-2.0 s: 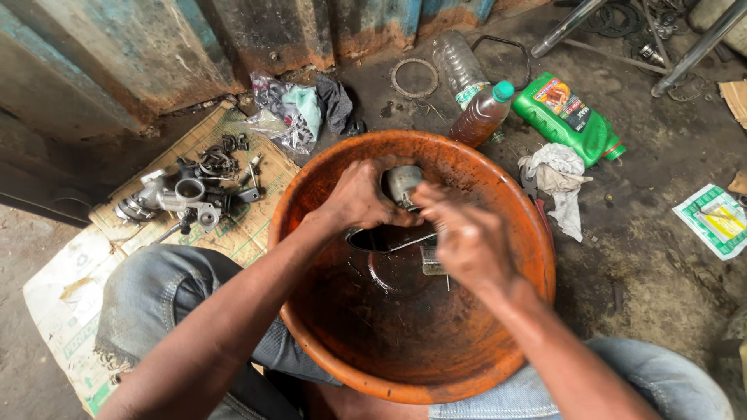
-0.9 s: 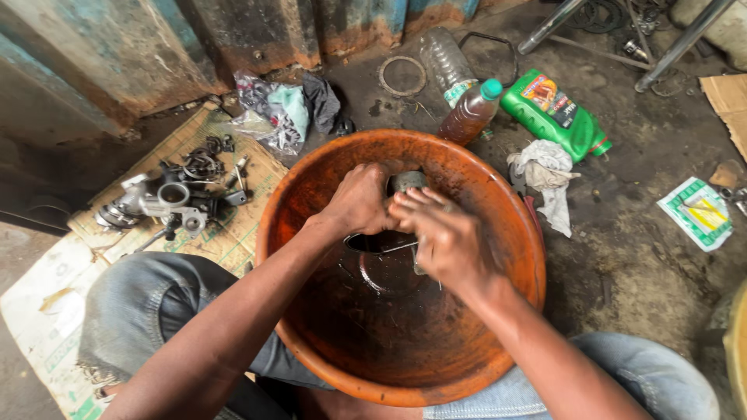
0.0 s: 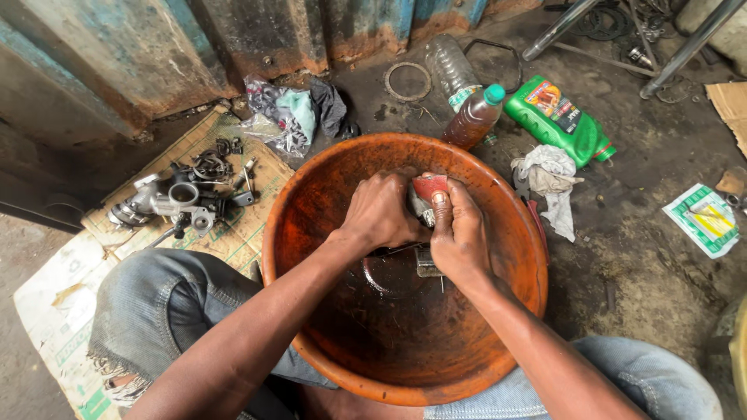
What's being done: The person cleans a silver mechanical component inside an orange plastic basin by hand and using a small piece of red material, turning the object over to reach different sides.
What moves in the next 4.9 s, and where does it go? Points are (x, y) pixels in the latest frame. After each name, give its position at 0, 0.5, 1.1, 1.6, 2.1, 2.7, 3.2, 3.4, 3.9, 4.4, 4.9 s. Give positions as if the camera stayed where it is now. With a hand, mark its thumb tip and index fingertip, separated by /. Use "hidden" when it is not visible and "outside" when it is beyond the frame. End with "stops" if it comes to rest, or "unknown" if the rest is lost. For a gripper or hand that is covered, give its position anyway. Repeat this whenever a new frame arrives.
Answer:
silver metal engine cover: (417, 210) (414, 205) (398, 214) (406, 245) (386, 244) (381, 267) (384, 265) (389, 262) (392, 259) (391, 262) (398, 262)
small red sandpaper piece: (430, 187) (437, 184) (432, 187) (441, 201) (440, 185) (443, 199) (446, 210) (440, 212) (436, 213) (438, 207) (439, 202)
left hand: (425, 224)/(417, 168) (429, 226)/(411, 175) (388, 243)/(407, 176) (393, 210)/(409, 200) (378, 214)/(367, 209) (412, 214)/(403, 221) (408, 202)/(392, 215) (406, 205)/(402, 214) (406, 205)/(389, 222) (412, 204)/(409, 215) (415, 202)/(414, 206)
right hand: (440, 194)/(433, 181) (444, 189)/(436, 175) (443, 190)/(432, 181) (441, 193)/(442, 181) (439, 184)/(434, 181) (440, 217)/(431, 202) (424, 218)/(422, 215) (420, 218)/(421, 210) (422, 217)/(421, 210) (427, 216)/(432, 209) (430, 216)/(427, 205)

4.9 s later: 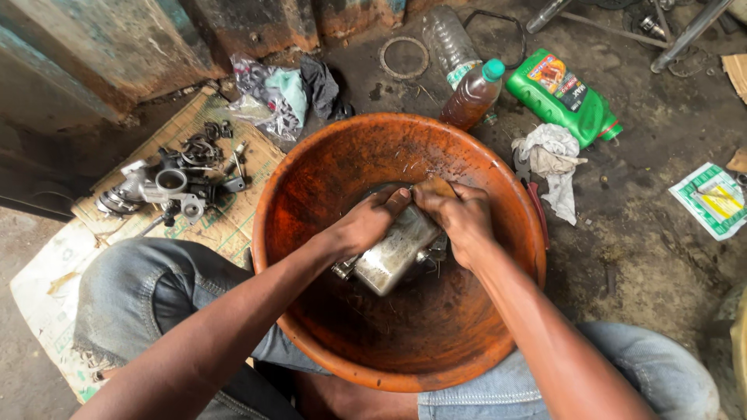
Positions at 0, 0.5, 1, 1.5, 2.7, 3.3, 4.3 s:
silver metal engine cover: (391, 250) (394, 252) (393, 253) (391, 252) (392, 252) (375, 245) (376, 254)
small red sandpaper piece: (435, 188) (435, 186) (444, 194) (451, 188) (431, 186) hidden (455, 257)
small rectangular metal block: (437, 250) (437, 250) (437, 250) (437, 250) (437, 250) (437, 250) (416, 195)
left hand: (408, 188)/(409, 192) (411, 193)/(412, 195) (410, 194)/(406, 195) (404, 195)/(391, 185) (404, 197)/(401, 206) (378, 193)/(380, 199) (394, 216)/(406, 204)
right hand: (426, 202)/(423, 191) (426, 203)/(427, 194) (428, 206)/(430, 196) (428, 204)/(431, 198) (414, 195)/(418, 188) (453, 244)/(448, 217) (418, 197)/(419, 190)

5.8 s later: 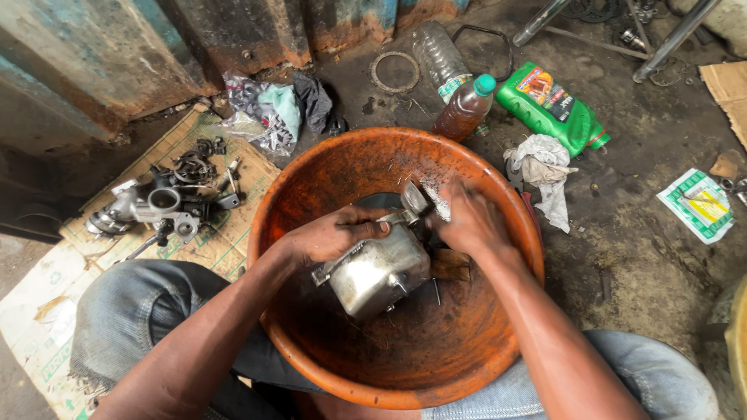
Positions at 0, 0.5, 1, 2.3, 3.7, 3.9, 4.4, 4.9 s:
silver metal engine cover: (376, 268) (362, 266) (353, 267) (370, 267) (376, 271) stops
small red sandpaper piece: (451, 265) hidden hidden (402, 213) (394, 218) (388, 208) (392, 206) (395, 212)
small rectangular metal block: (416, 199) (386, 210) (386, 210) hidden hidden hidden hidden hidden
left hand: (387, 230)/(402, 219) (360, 213)/(376, 209) (356, 190)/(356, 210) (354, 195)/(346, 205) (361, 199)/(371, 228) (362, 195)/(361, 215) (360, 199)/(353, 216) (360, 200)/(359, 219)
right hand: (433, 224)/(443, 194) (438, 218)/(433, 208) (431, 227)/(421, 218) (386, 211)/(388, 206) (392, 216)/(380, 208) (393, 213)/(376, 200) (393, 213)/(382, 190) (394, 217)/(385, 191)

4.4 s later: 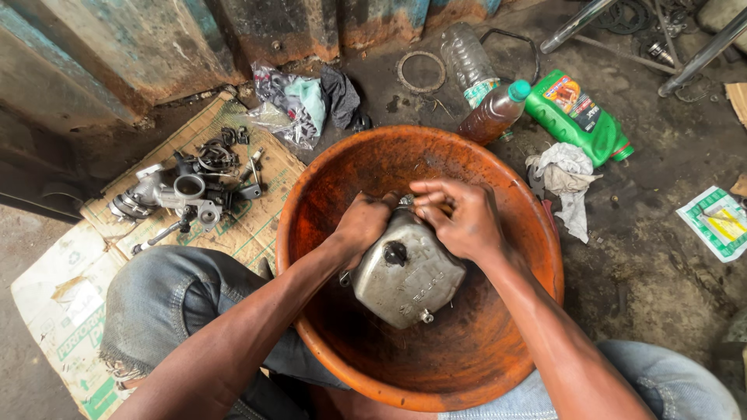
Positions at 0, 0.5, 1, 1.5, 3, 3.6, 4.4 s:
small red sandpaper piece: (432, 204) (435, 211) (434, 209) (425, 203) (435, 204) (437, 209) (446, 211)
right hand: (425, 211)/(416, 188) (426, 215)/(419, 189) (423, 212)/(419, 183) (419, 212)/(418, 183) (413, 210)/(418, 202) (414, 211)/(416, 204) (419, 209)/(424, 203)

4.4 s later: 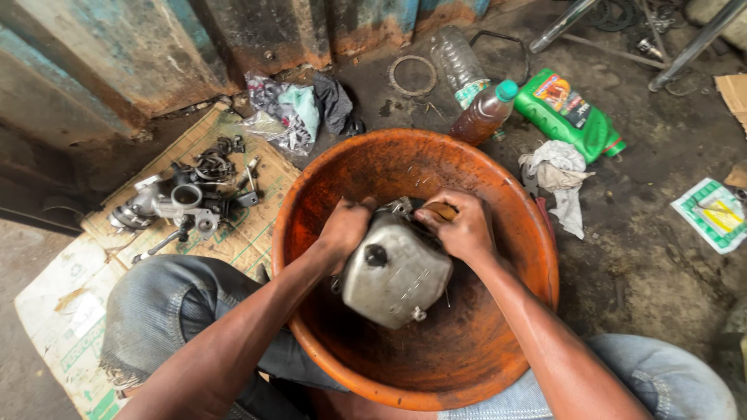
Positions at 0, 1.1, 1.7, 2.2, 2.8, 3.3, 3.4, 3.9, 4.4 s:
silver metal engine cover: (394, 268) (399, 273) (397, 269) (388, 270) (389, 269) (383, 286) (377, 288) (397, 266) (405, 273)
small red sandpaper piece: (440, 211) (432, 214) (438, 208) (420, 229) hidden hidden hidden (418, 213) (424, 213)
left hand: (373, 196)/(373, 204) (379, 200)/(370, 210) (375, 198)/(380, 206) (375, 203)/(387, 215) (380, 204)/(381, 225) (391, 233)/(385, 240) (399, 236)/(398, 241) (400, 209)/(396, 213) (420, 216)/(412, 223)
right hand: (414, 210)/(419, 204) (409, 220)/(414, 209) (425, 210)/(425, 201) (422, 226)/(422, 217) (442, 230)/(444, 219) (456, 239)/(437, 218) (451, 242)/(436, 220) (423, 224)/(418, 214) (406, 224)/(406, 212)

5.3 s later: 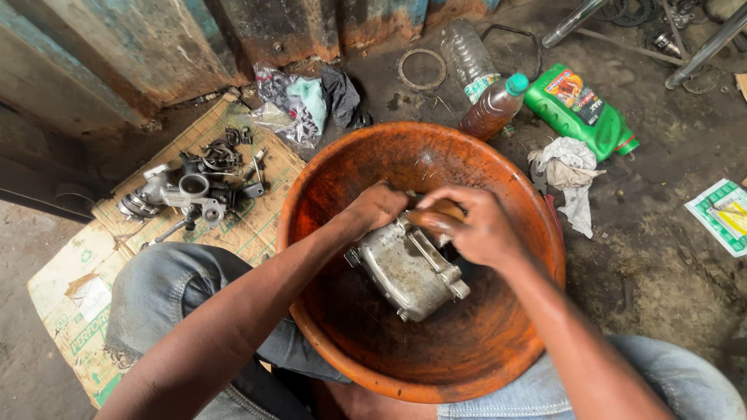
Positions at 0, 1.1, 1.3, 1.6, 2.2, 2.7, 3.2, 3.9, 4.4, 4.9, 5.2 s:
small red sandpaper piece: (441, 212) hidden hidden hidden hidden hidden (445, 195) (438, 221) (409, 213) (425, 225) (414, 223)
left hand: (407, 196)/(404, 218) (415, 213)/(413, 216) (418, 207)/(409, 217) (410, 210)/(406, 218) (405, 222)/(398, 218) (417, 210)/(412, 213) (406, 217)/(412, 214) (410, 209)/(403, 214) (404, 226)/(404, 225) (398, 217)/(400, 219) (400, 216)/(400, 220)
right hand: (423, 220)/(420, 210) (396, 204)/(417, 207) (408, 213)/(426, 219) (407, 218)/(428, 224) (399, 215)/(419, 218) (403, 207)/(418, 212) (444, 192)/(451, 188) (424, 224)/(422, 222) (404, 220)/(409, 219) (424, 225)/(424, 225) (416, 223)/(419, 222)

